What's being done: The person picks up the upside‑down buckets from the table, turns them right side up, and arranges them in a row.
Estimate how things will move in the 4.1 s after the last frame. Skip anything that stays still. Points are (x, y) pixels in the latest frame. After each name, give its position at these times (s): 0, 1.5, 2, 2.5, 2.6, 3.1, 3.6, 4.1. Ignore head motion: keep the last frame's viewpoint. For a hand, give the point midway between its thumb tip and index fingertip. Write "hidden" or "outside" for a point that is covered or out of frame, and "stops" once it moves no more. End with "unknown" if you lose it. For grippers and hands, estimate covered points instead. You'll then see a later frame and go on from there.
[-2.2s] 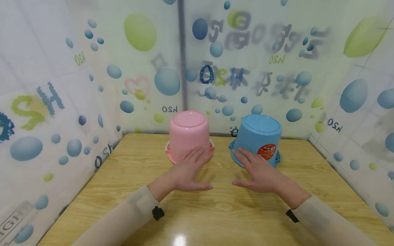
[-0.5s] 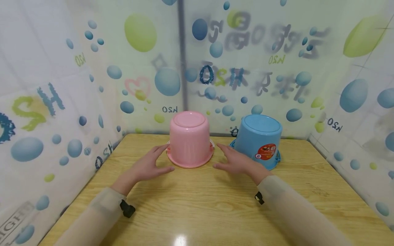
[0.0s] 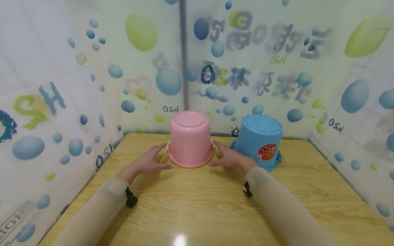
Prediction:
pink plastic bucket: (190, 139) (190, 138) (188, 136) (188, 135) (188, 134) (187, 130) (187, 123) (187, 121)
left hand: (166, 154) (169, 148) (167, 147) (166, 146) (166, 146) (166, 143) (164, 138) (162, 135)
right hand: (207, 151) (202, 147) (202, 147) (203, 145) (203, 145) (204, 142) (205, 139) (205, 134)

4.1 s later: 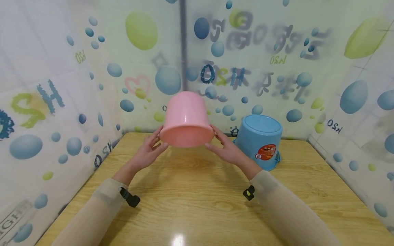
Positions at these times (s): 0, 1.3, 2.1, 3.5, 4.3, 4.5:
pink plastic bucket: (187, 120) (187, 127) (188, 129) (190, 134) (190, 137) (190, 137)
left hand: (162, 134) (161, 133) (161, 133) (162, 126) stops
right hand: (205, 134) (208, 130) (208, 132) (214, 123) stops

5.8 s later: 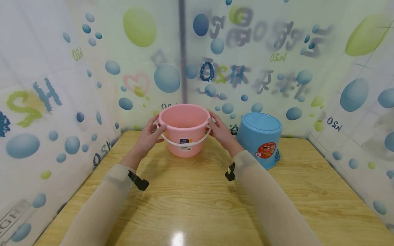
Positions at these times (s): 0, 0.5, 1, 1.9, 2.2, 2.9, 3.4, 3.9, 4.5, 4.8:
left hand: (159, 119) (159, 118) (151, 117) (188, 137) (205, 145) (230, 153) (232, 151) (234, 150) (233, 148) (234, 146)
right hand: (205, 115) (205, 114) (212, 112) (228, 141) (236, 147) (264, 151) (275, 156) (271, 159) (269, 154) (270, 150)

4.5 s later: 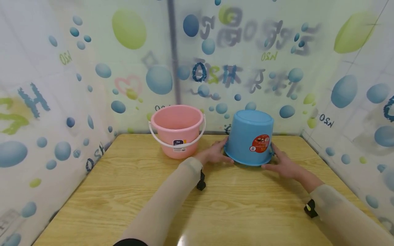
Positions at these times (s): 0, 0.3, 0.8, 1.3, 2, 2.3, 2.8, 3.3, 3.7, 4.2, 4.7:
blue plastic bucket: (251, 138) (251, 136) (251, 132) (249, 127) (251, 123) (253, 133) (251, 132) (250, 134) (249, 140) (248, 145) (247, 141)
left hand: (228, 148) (229, 145) (228, 142) (225, 137) (224, 135) (224, 135) (222, 133) (221, 131) (223, 131) (223, 130) (224, 126)
right hand: (264, 152) (264, 149) (266, 146) (267, 142) (274, 135) (273, 135) (274, 138) (274, 138) (274, 137) (274, 134) (274, 130)

